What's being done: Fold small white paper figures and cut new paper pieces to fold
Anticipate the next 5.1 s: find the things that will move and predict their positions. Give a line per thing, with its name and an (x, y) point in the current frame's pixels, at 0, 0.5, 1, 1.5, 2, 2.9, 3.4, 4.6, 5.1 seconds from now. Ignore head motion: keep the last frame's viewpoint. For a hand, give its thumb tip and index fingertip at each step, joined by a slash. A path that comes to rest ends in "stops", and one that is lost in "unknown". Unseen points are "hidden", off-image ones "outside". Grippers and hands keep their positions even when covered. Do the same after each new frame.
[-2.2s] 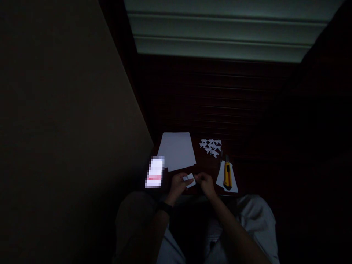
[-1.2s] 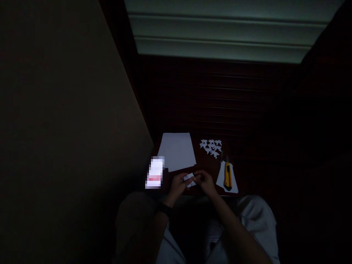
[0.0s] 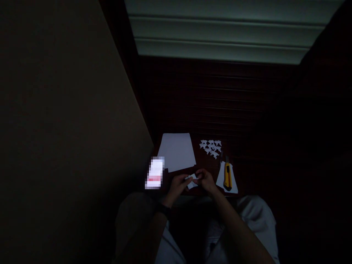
left hand: (192, 179)/(193, 180) (193, 181)/(193, 181) (188, 174)/(187, 175) (190, 178)/(188, 172) (191, 181)/(188, 170) (190, 181)/(188, 169) (191, 181)/(189, 170) (190, 181)/(188, 171) (191, 180)/(189, 177)
right hand: (194, 180)/(196, 173) (195, 183)/(195, 174) (196, 178)/(198, 175) (194, 180)/(194, 179) (194, 181)/(193, 178) (194, 182)/(192, 179) (196, 178)/(193, 179) (194, 180)/(193, 181) (195, 176)/(198, 175)

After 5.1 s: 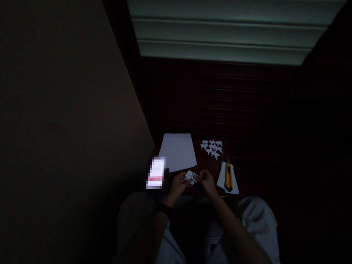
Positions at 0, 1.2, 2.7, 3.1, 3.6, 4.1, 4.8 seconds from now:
left hand: (192, 180)/(190, 177) (193, 182)/(192, 178) (193, 187)/(191, 180) stops
right hand: (196, 176)/(199, 175) (196, 181)/(197, 177) (195, 189)/(197, 184) (195, 191)/(196, 184) (196, 192)/(195, 184) (197, 190)/(195, 181) (195, 191)/(195, 180)

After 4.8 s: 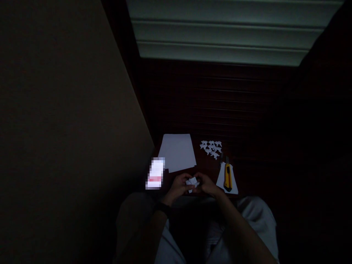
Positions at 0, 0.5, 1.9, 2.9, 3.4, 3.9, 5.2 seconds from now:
small folded white paper figure: (192, 183) (192, 181) (192, 184) (195, 180) (195, 181) (196, 176) (193, 175)
left hand: (194, 187)/(192, 179) (194, 184)/(191, 176) (192, 179)/(192, 184) (192, 180)/(191, 177) stops
right hand: (195, 191)/(194, 180) (195, 190)/(194, 181) (193, 182)/(197, 185) (195, 180)/(196, 178) (197, 177)/(197, 175) (202, 177)/(201, 175) (196, 182)/(194, 177)

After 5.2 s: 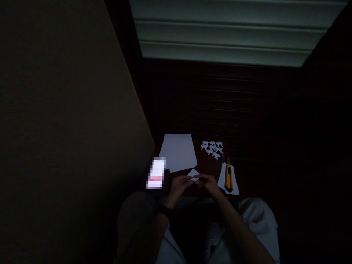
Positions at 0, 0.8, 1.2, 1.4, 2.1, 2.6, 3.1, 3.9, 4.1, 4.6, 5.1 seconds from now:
small folded white paper figure: (194, 175) (194, 175) (194, 176) (194, 176) (194, 176) (193, 179) stops
left hand: (193, 182)/(192, 178) (194, 182)/(192, 179) (193, 182)/(188, 181) (193, 182)/(186, 180) (192, 183)/(186, 179) (193, 183)/(185, 179) (193, 182)/(189, 178) (192, 182)/(191, 176) (192, 182)/(190, 176) (193, 181)/(191, 174) (192, 180)/(191, 173)
right hand: (197, 182)/(195, 177) (196, 181)/(198, 179) (196, 180)/(203, 178) (197, 181)/(203, 177) (197, 182)/(204, 179) (205, 176)/(206, 173) (202, 185)/(198, 179) (200, 186)/(197, 181) (200, 187)/(197, 180) (199, 186)/(197, 180) (199, 184)/(197, 179)

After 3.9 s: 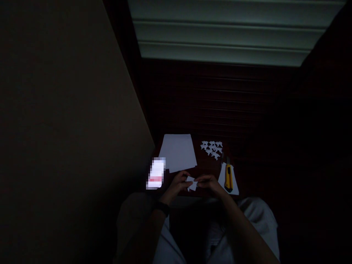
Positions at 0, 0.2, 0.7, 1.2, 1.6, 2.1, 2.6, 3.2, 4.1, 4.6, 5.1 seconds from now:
small folded white paper figure: (192, 183) (192, 183) (193, 183) (193, 182) (193, 181) (193, 182) (193, 181) (194, 179) stops
right hand: (199, 186)/(197, 181) (200, 187)/(197, 180) (199, 186)/(196, 180) (199, 184)/(197, 179) (199, 186)/(197, 180) (199, 184)/(197, 180) (198, 187)/(195, 182) (197, 182)/(196, 182) (197, 181)/(201, 177) stops

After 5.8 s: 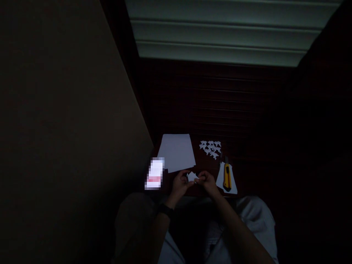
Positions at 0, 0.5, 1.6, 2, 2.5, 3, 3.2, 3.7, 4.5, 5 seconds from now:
small folded white paper figure: (192, 177) (192, 177) (192, 175) (191, 178) (194, 179) (194, 179) (194, 179) (192, 180) (192, 184) (194, 177)
left hand: (195, 183)/(190, 173) (194, 182)/(189, 170) (192, 179)/(188, 170) (192, 180)/(187, 168) (195, 183)/(190, 170) (193, 182)/(190, 171) (193, 182)/(190, 172) (190, 180)/(189, 171) (190, 183)/(190, 174) (189, 174)/(191, 181)
right hand: (197, 180)/(200, 178) (197, 180)/(200, 177) (196, 181)/(199, 176) (198, 178)/(201, 175) (197, 178)/(200, 173) (196, 179)/(199, 174) (196, 181)/(198, 175) (201, 180)/(200, 174) (198, 188)/(195, 184) (197, 182)/(195, 178)

